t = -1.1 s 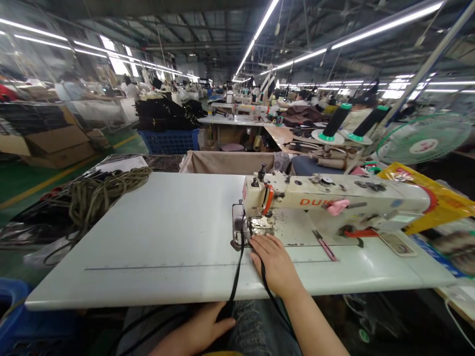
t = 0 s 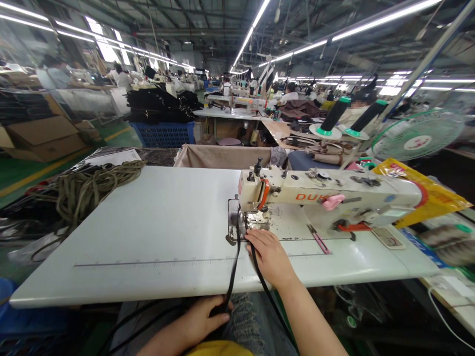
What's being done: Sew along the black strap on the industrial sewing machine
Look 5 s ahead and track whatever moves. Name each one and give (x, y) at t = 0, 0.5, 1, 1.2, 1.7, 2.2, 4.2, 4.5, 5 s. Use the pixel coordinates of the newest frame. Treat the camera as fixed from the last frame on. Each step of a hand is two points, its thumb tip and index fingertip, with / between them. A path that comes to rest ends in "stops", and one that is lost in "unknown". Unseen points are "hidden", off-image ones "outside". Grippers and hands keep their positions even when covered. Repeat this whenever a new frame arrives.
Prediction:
left hand: (227, 316)/(231, 310) (210, 322)/(208, 326) (228, 308)/(233, 307) (222, 309)/(224, 318) (205, 324)/(202, 332) (231, 307)/(235, 300) (207, 331)/(214, 314) (228, 308)/(232, 313) (213, 312)/(211, 322)

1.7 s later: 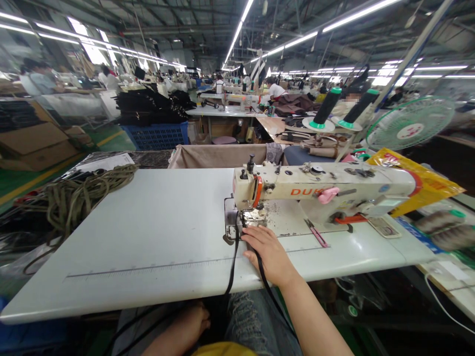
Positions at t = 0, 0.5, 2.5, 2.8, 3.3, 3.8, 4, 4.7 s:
left hand: (207, 325)/(205, 332) (231, 306)/(236, 299) (210, 331)/(216, 314) (228, 307)/(233, 312) (214, 312)/(213, 322) (209, 324)/(216, 296) (220, 316)/(224, 290) (207, 312)/(203, 321)

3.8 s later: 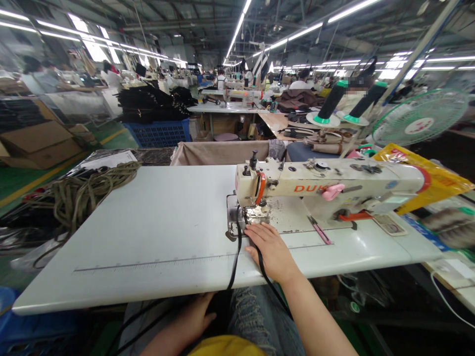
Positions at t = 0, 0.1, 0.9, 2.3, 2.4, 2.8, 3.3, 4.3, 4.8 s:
left hand: (213, 318)/(219, 291) (223, 311)/(226, 286) (211, 307)/(206, 315) (216, 301)/(209, 314) (217, 302)/(208, 314) (215, 314)/(217, 293) (222, 295)/(225, 302) unknown

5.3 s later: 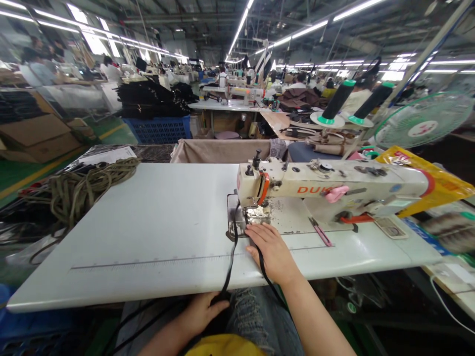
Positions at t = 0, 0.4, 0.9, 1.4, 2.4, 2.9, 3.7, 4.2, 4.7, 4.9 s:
left hand: (228, 301)/(231, 297) (217, 304)/(209, 314) (212, 321)/(208, 320) unknown

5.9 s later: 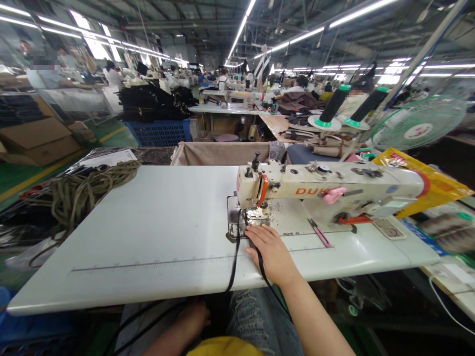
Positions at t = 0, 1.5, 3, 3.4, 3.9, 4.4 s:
left hand: (210, 325)/(209, 326) (218, 319)/(221, 299) (222, 317)/(224, 289) (228, 309)/(224, 322) unknown

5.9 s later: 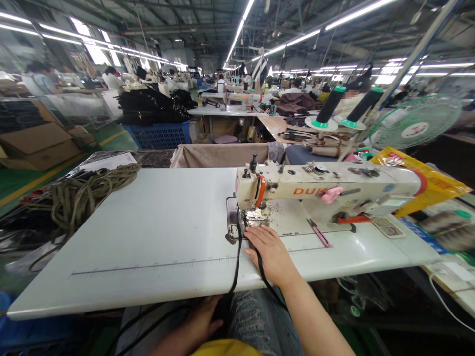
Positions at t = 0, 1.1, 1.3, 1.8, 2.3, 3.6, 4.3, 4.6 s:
left hand: (219, 328)/(223, 295) (214, 333)/(218, 326) (225, 317)/(227, 290) (224, 309)/(223, 318) unknown

